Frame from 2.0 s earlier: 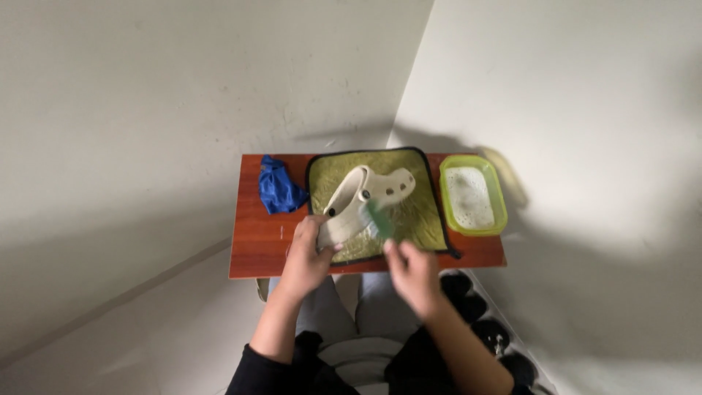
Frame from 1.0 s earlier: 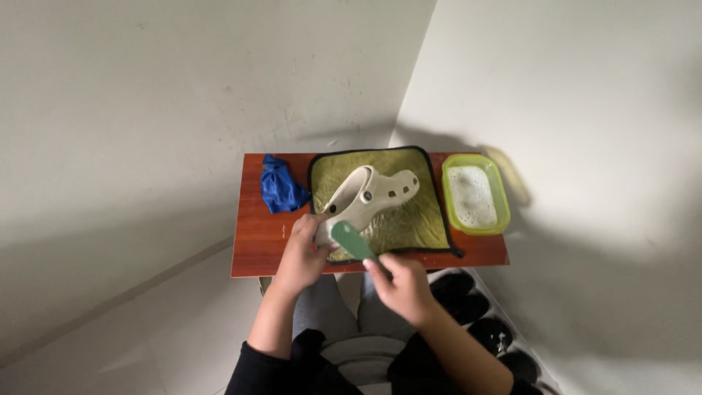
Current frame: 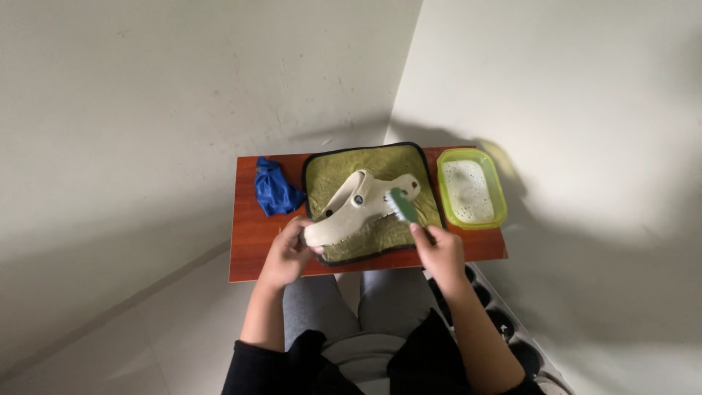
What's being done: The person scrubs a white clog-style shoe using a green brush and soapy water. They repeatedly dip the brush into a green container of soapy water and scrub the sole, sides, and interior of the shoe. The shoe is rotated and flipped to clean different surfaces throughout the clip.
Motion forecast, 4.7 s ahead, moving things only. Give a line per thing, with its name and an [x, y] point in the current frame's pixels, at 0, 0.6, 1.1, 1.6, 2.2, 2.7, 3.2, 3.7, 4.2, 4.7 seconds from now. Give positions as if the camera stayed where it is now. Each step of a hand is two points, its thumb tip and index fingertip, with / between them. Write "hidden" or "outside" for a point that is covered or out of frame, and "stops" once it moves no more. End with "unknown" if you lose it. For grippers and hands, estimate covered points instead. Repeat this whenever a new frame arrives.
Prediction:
white clog shoe: [358, 206] [363, 204] [359, 202] [357, 197] [354, 193] [352, 192] [360, 201] [360, 199] [369, 207] [368, 205]
green scrub brush: [405, 208] [418, 195] [388, 212] [411, 192] [411, 179] [389, 192] [391, 199] [414, 188] [408, 196] [410, 194]
left hand: [319, 248]/[322, 232] [321, 251]/[325, 225] [319, 247]/[319, 221] [324, 242]/[320, 215] [326, 237]/[321, 208] [322, 235]/[317, 207] [321, 244]/[325, 216] [320, 243]/[325, 215] [315, 241]/[334, 217] [317, 240]/[331, 215]
right hand: [415, 225]/[422, 251] [422, 217]/[426, 233] [398, 232]/[406, 250] [415, 213]/[419, 231] [414, 198]/[421, 212] [400, 208]/[408, 225] [398, 218]/[408, 237] [420, 204]/[425, 221] [416, 212]/[420, 234] [418, 209]/[420, 232]

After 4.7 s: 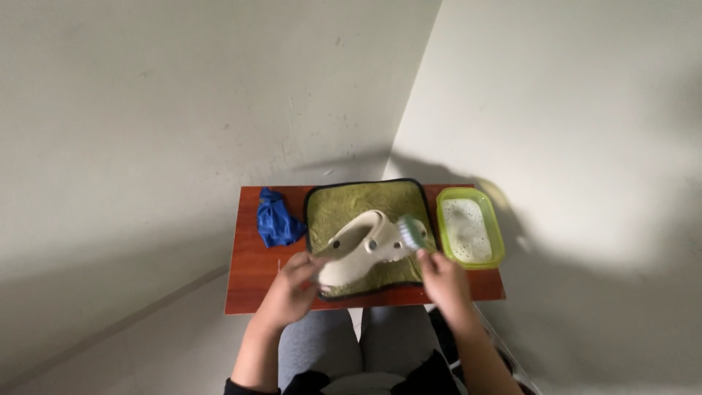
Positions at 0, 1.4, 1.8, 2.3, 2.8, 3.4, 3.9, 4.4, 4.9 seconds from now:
white clog shoe: [370, 248] [362, 231] [356, 226] [355, 235] [358, 240] [358, 236] [359, 238] [358, 236] [356, 233]
green scrub brush: [412, 236] [391, 236] [404, 221] [370, 243] [363, 236] [355, 234] [341, 259] [377, 234] [356, 262]
left hand: [316, 283]/[332, 258] [320, 275]/[317, 248] [321, 272]/[314, 246] [327, 252]/[317, 245] [325, 254]/[316, 242] [322, 247]/[321, 235] [318, 245]/[320, 239] [332, 250]/[318, 242] [317, 241]/[314, 245]
right hand: [420, 253]/[422, 276] [394, 257]/[405, 275] [404, 242]/[409, 259] [379, 269]/[387, 253] [373, 265]/[371, 265] [366, 262]/[364, 266] [350, 291]/[348, 294] [382, 258]/[383, 256] [365, 290]/[363, 293]

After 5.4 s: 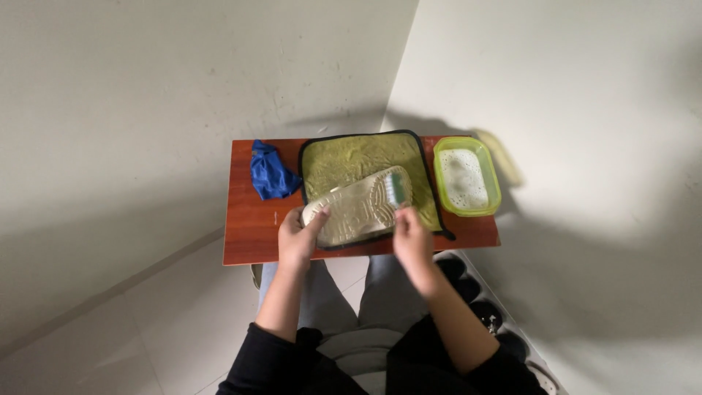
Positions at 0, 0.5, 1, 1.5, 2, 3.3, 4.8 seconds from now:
green scrub brush: [396, 191] [380, 193] [424, 178] [417, 194] [418, 188] stops
left hand: [324, 209]/[311, 209] [349, 227]/[330, 203] [331, 242]/[298, 190] [330, 243]/[305, 213] [329, 241]/[301, 208] [327, 238]/[297, 205] [326, 232]/[294, 199]
right hand: [399, 217]/[397, 217] [390, 220]/[388, 220] [430, 201]/[425, 207] [417, 225]/[416, 216] [420, 215]/[419, 214] [412, 209]/[412, 209] [419, 199]/[414, 203]

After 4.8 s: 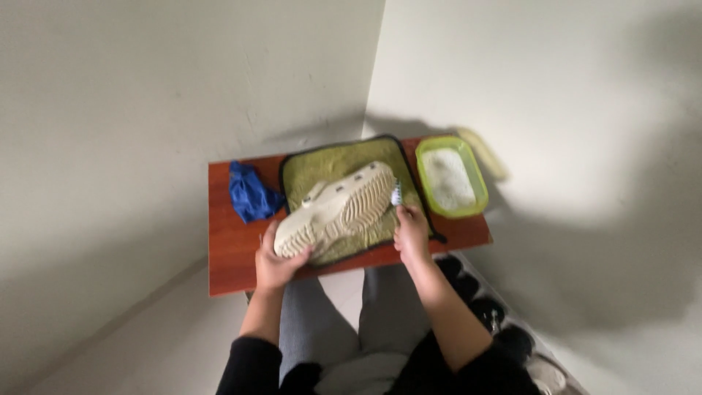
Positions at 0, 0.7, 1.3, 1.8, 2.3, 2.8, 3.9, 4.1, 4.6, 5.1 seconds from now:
white clog shoe: [336, 213] [334, 212] [336, 213] [334, 217] [332, 213] [337, 209] [349, 228] [347, 231] [345, 227] [341, 228]
green scrub brush: [397, 194] [391, 186] [358, 189] [364, 202] [352, 208] [390, 184] [388, 225] [399, 219] [391, 223] [384, 216]
left hand: [310, 250]/[275, 220] [315, 249]/[279, 218] [313, 250]/[278, 219] [316, 250]/[283, 222] [317, 243]/[285, 221] [325, 245]/[296, 222] [310, 260]/[307, 244] [312, 260]/[309, 247] [319, 270]/[310, 247] [320, 265]/[310, 252]
right hand: [401, 206]/[397, 211] [390, 208]/[390, 211] [366, 207]/[380, 222] [381, 208]/[384, 229] [364, 219]/[367, 234] [406, 197]/[406, 217] [394, 247]/[410, 262] [398, 241]/[413, 257] [392, 242]/[406, 257] [383, 233]/[393, 249]

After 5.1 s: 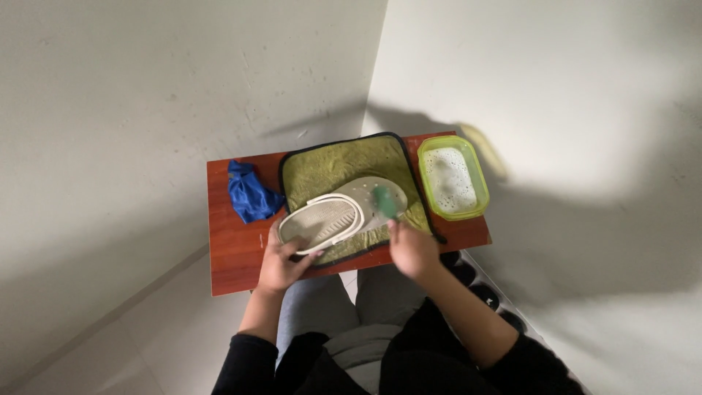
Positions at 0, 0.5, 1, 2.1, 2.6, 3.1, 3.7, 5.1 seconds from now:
green scrub brush: [386, 204] [407, 188] [386, 218] [403, 189] [388, 188] [373, 198] [390, 220] [416, 198]
right hand: [385, 222]/[395, 238] [408, 204]/[417, 225] [386, 240]/[398, 255] [400, 206]/[405, 228] [394, 207]/[402, 231] [377, 214]/[385, 234] [393, 242]/[404, 256] [413, 218]/[409, 240]

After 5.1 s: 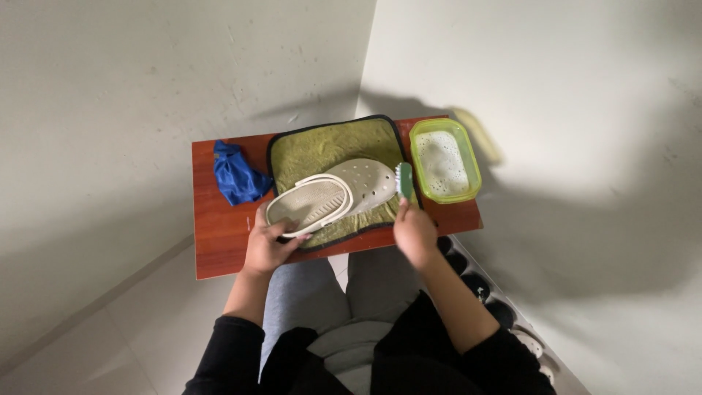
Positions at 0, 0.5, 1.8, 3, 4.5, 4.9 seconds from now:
green scrub brush: [405, 183] [386, 186] [373, 157] [406, 178] [375, 196] [376, 189]
right hand: [401, 202]/[398, 225] [383, 203]/[389, 229] [373, 175]/[389, 187] [408, 195]/[406, 222] [372, 215]/[378, 236] [379, 210]/[377, 235]

